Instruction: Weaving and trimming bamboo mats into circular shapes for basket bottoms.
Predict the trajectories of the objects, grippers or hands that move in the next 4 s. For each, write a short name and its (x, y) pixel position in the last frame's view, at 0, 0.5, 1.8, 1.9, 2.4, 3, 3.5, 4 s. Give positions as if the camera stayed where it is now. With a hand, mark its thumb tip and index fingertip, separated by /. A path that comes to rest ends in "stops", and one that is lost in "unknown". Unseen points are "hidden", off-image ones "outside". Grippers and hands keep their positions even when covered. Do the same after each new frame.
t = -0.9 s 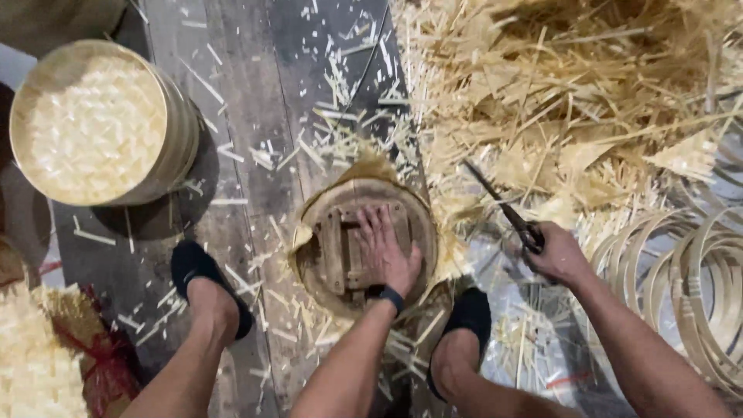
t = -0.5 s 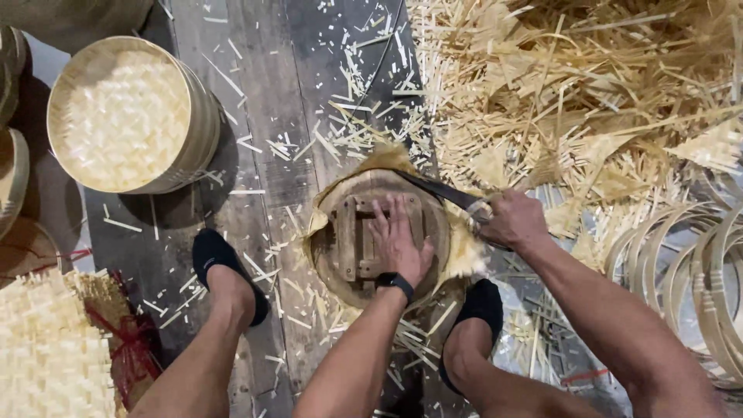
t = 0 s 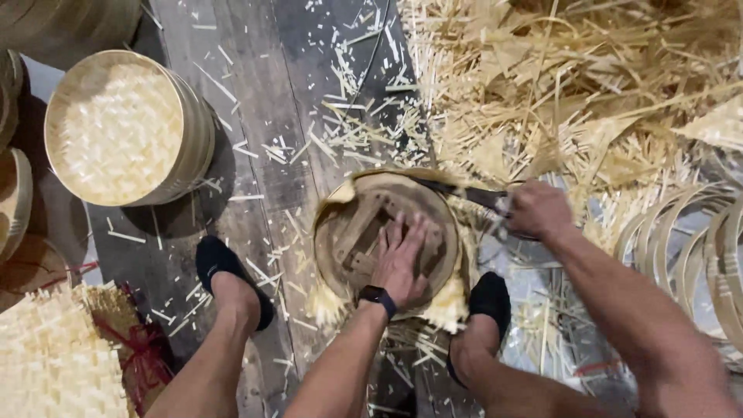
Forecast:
round wooden template with handle: (388, 240) (388, 240) (394, 249) (397, 245) (395, 249) (398, 250) (398, 252) (400, 257)
woven bamboo mat with frayed corners: (346, 193) (374, 177) (346, 184) (356, 174) (386, 170) (417, 175) (417, 176) (448, 189)
left hand: (422, 269)/(418, 211) (413, 272)/(420, 236) (404, 287)/(418, 251) (400, 292)/(420, 258) (420, 286)/(408, 234) (437, 274)/(415, 215) (435, 277)/(415, 216) (421, 298)/(431, 234)

